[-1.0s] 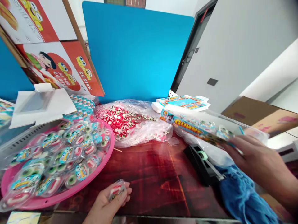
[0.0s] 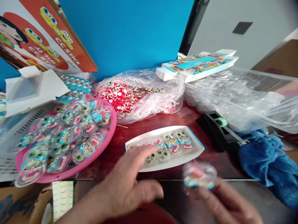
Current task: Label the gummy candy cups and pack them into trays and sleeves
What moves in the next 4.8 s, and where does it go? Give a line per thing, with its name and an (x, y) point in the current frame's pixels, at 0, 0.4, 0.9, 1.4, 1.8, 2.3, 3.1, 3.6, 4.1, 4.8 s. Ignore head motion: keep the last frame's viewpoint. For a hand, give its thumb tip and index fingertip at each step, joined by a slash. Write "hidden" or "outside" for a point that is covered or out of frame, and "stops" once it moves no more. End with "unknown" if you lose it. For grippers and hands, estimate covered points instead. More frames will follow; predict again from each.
labelled clear gummy candy cup: (199, 176) (215, 156) (211, 157) (211, 157) (212, 156) (212, 156) (212, 156) (185, 154) (147, 152) hidden
left hand: (162, 182)/(159, 148) (164, 160)/(164, 147) (164, 159)/(162, 144) (160, 154)/(159, 143) (180, 155)/(174, 143) (177, 150)/(174, 142) (188, 145)/(181, 138) (140, 156)/(143, 154) (120, 180)/(126, 173) unknown
right hand: (194, 188)/(183, 174) (219, 160)/(220, 154) (217, 161)/(215, 156) (214, 159)/(214, 155) (216, 158)/(214, 155) stops

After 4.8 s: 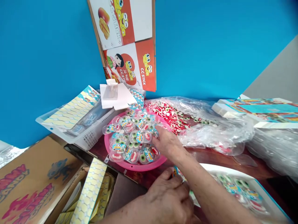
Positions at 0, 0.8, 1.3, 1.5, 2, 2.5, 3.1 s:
labelled clear gummy candy cup: (152, 134) (204, 192) (207, 190) hidden hidden hidden hidden
labelled clear gummy candy cup: hidden (160, 131) (160, 131) (160, 131) (176, 122) hidden hidden
right hand: (155, 136)/(154, 131) (210, 182)/(201, 183) (209, 179)/(199, 170) (197, 148)/(191, 142) (173, 131)/(171, 123) unknown

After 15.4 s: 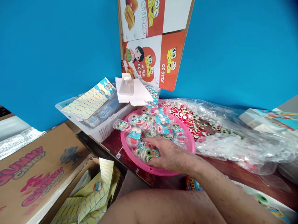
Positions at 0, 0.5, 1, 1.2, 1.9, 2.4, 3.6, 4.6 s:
white cardboard gummy tray with printed sides: (240, 202) (240, 202) (240, 202) (240, 202) (240, 202) (240, 202) (240, 202) (251, 216)
labelled clear gummy candy cup: (151, 153) (178, 144) (185, 142) (294, 173) outside (292, 223) outside outside
right hand: (152, 161)/(143, 145) (184, 144)/(174, 146) (197, 141)/(193, 137) (280, 177)/(265, 160) (297, 204)/(283, 202) (282, 188)/(275, 195) outside outside

